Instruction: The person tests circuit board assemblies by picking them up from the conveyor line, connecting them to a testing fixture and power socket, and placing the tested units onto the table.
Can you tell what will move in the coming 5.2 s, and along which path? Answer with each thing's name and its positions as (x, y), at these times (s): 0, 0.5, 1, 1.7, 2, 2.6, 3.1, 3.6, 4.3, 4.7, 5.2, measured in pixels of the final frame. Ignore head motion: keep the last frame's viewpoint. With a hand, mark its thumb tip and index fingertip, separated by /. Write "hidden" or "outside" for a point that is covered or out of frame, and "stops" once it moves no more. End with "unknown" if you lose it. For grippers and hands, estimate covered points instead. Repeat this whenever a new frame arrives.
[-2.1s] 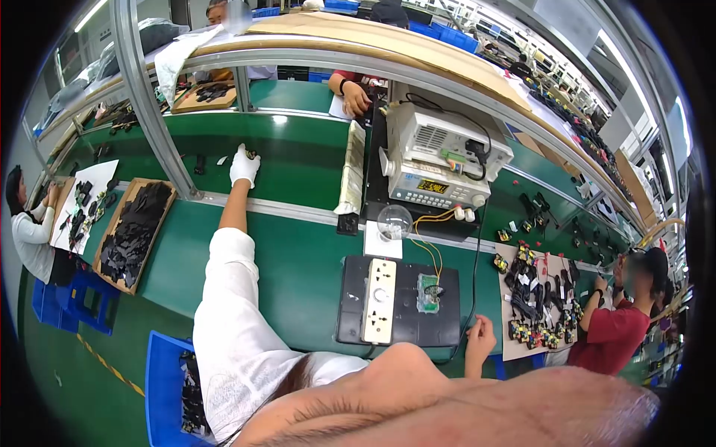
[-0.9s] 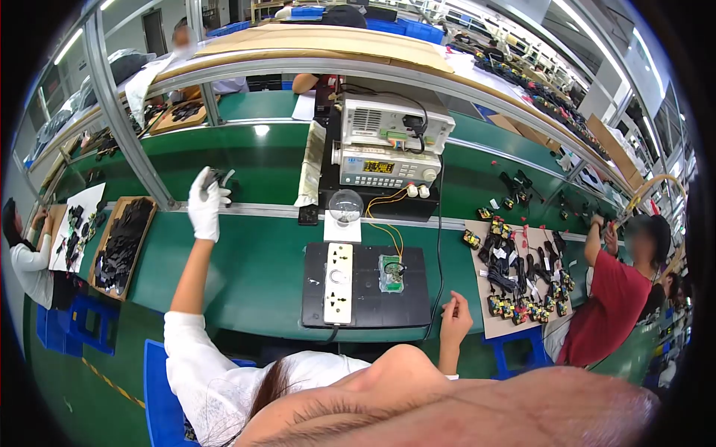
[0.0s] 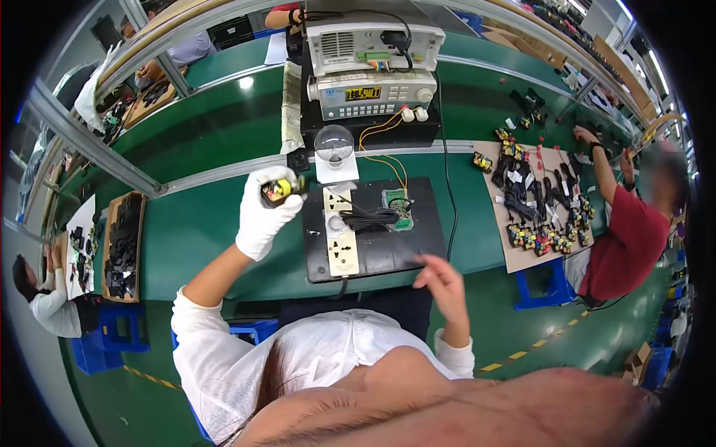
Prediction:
open power adapter with circuit board and black cable: (280, 190) (345, 218) (341, 217) stops
left hand: (299, 200)/(284, 172) (347, 231)/(343, 201) (343, 232)/(334, 201) (349, 237)/(342, 206) stops
right hand: (426, 273)/(422, 255) (504, 259)/(500, 230) (500, 250)/(495, 237) (495, 251)/(502, 233) (480, 249)/(486, 239) (447, 234)/(438, 234) (394, 214)/(402, 215) stops

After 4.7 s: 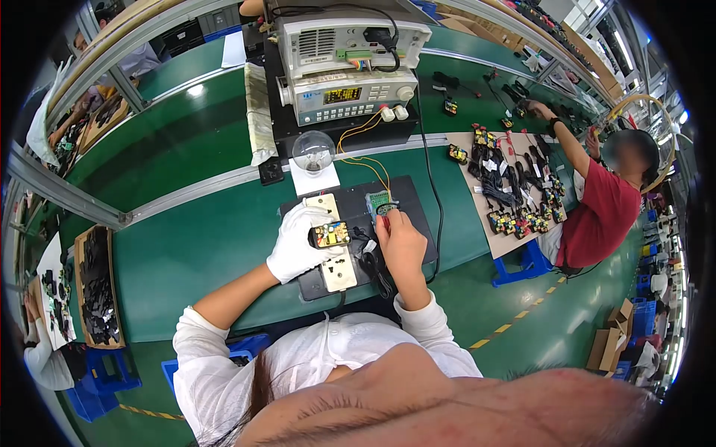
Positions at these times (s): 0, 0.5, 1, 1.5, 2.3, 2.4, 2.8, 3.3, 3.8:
right hand: (379, 218)/(390, 223) (379, 218)/(390, 224) (383, 218)/(390, 219) (384, 219)/(389, 221) (381, 216)/(389, 223) (380, 216)/(389, 223) (379, 215)/(388, 219) (378, 217)/(383, 209) (389, 220)/(385, 208)

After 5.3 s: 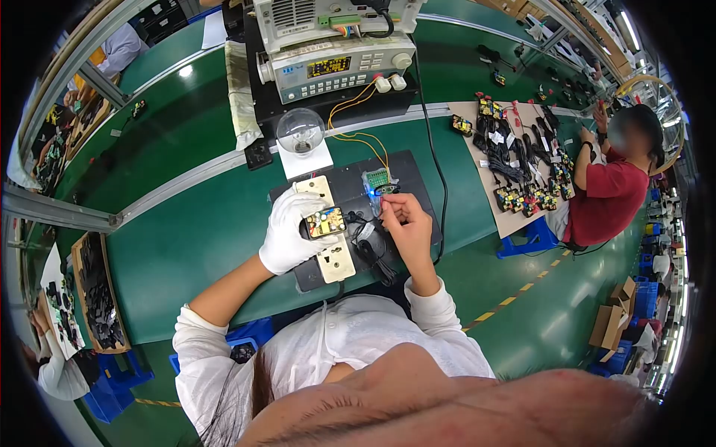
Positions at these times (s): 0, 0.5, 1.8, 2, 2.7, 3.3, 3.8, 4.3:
open power adapter with circuit board and black cable: (323, 223) (323, 224) (323, 222) (323, 222) (323, 223) (321, 226) (326, 227) (318, 239)
right hand: (385, 205)/(386, 198) (385, 204)/(386, 198) (386, 207)/(379, 194) (385, 206)/(379, 195) (385, 207)/(378, 193) (414, 193)/(415, 177) (347, 260)/(340, 254) (334, 256)/(340, 223)

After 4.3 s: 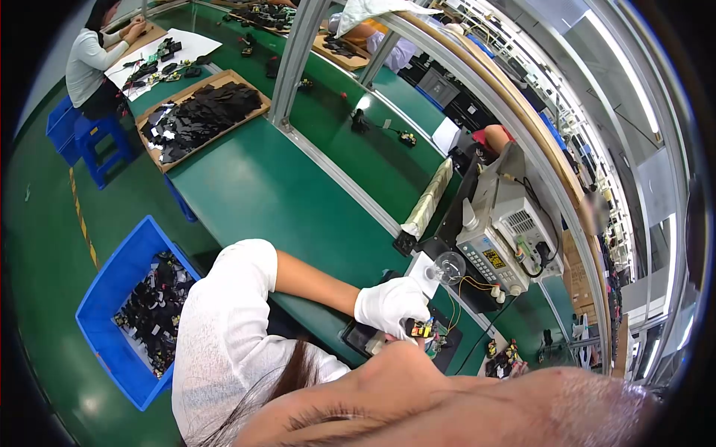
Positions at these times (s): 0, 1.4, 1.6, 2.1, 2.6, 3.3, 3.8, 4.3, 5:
open power adapter with circuit board and black cable: (420, 329) (542, 309) (494, 309) hidden hidden (537, 323) stops
left hand: (414, 341)/(417, 319) (399, 344)/(413, 340) (397, 345)/(413, 341) (399, 343)/(410, 340) (406, 329)/(417, 327) (412, 253)/(417, 241) (343, 141)/(329, 128) (340, 140)/(327, 130) (353, 145)/(340, 121)
right hand: (394, 343)/(412, 331) (536, 307)/(539, 303) (492, 310)/(493, 306) (516, 308)/(520, 303) (487, 375)/(480, 373) outside outside outside/(488, 446) (510, 425)/(500, 426)

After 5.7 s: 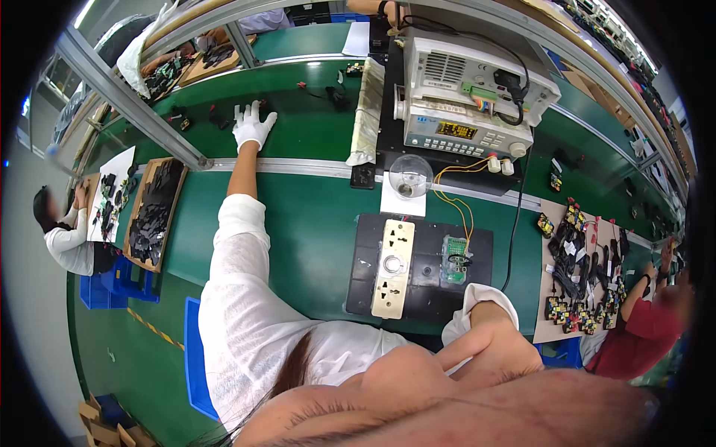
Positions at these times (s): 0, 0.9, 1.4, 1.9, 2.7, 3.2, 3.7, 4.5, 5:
open power adapter with circuit board and black cable: (264, 107) (261, 119) (356, 150) (329, 222) (337, 245) (371, 228) (391, 247) (398, 252) (402, 260)
left hand: (275, 114)/(256, 101) (235, 124)/(257, 128) (285, 340)/(307, 218) (308, 315)/(308, 283) (348, 304)/(362, 271) (378, 274)/(393, 237) (398, 278)/(396, 253) (393, 281)/(397, 251) (391, 281)/(396, 251)
right hand: (468, 408)/(461, 400) outside (399, 221)/(378, 203) (457, 343)/(426, 316) (513, 310)/(515, 284) (524, 322)/(540, 303) (534, 349)/(535, 337) (456, 276)/(466, 277) (451, 271)/(460, 273)

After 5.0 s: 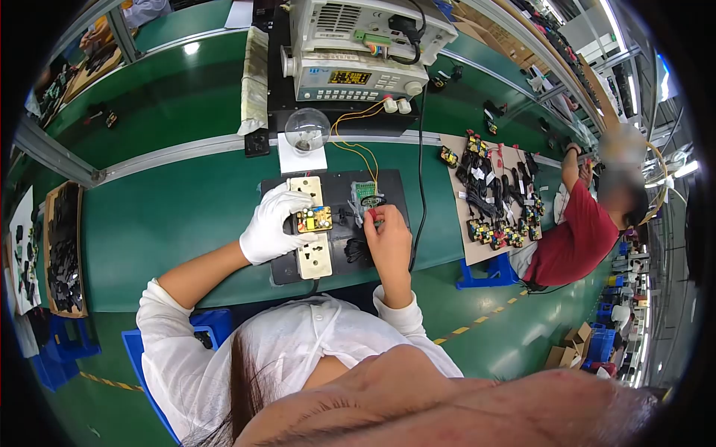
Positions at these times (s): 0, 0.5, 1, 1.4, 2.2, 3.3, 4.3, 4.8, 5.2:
open power adapter with circuit board and black cable: (312, 220) (313, 221) (313, 220) (313, 220) (313, 221) (311, 220) (307, 217) (322, 234) (494, 274)
left hand: (311, 239)/(309, 206) (311, 238)/(307, 205) (312, 239)/(307, 204) (313, 238)/(308, 204) (311, 239)/(308, 205) (310, 232)/(304, 205) (306, 238)/(292, 203) (307, 251)/(301, 215) (326, 254)/(320, 225)
right hand: (368, 214)/(377, 214) (365, 213)/(374, 214) (366, 215)/(375, 212) (367, 215)/(374, 210) (366, 216)/(375, 210) (321, 264)/(325, 248) (308, 263)/(333, 231) (314, 263)/(337, 242) (476, 301)/(487, 245)

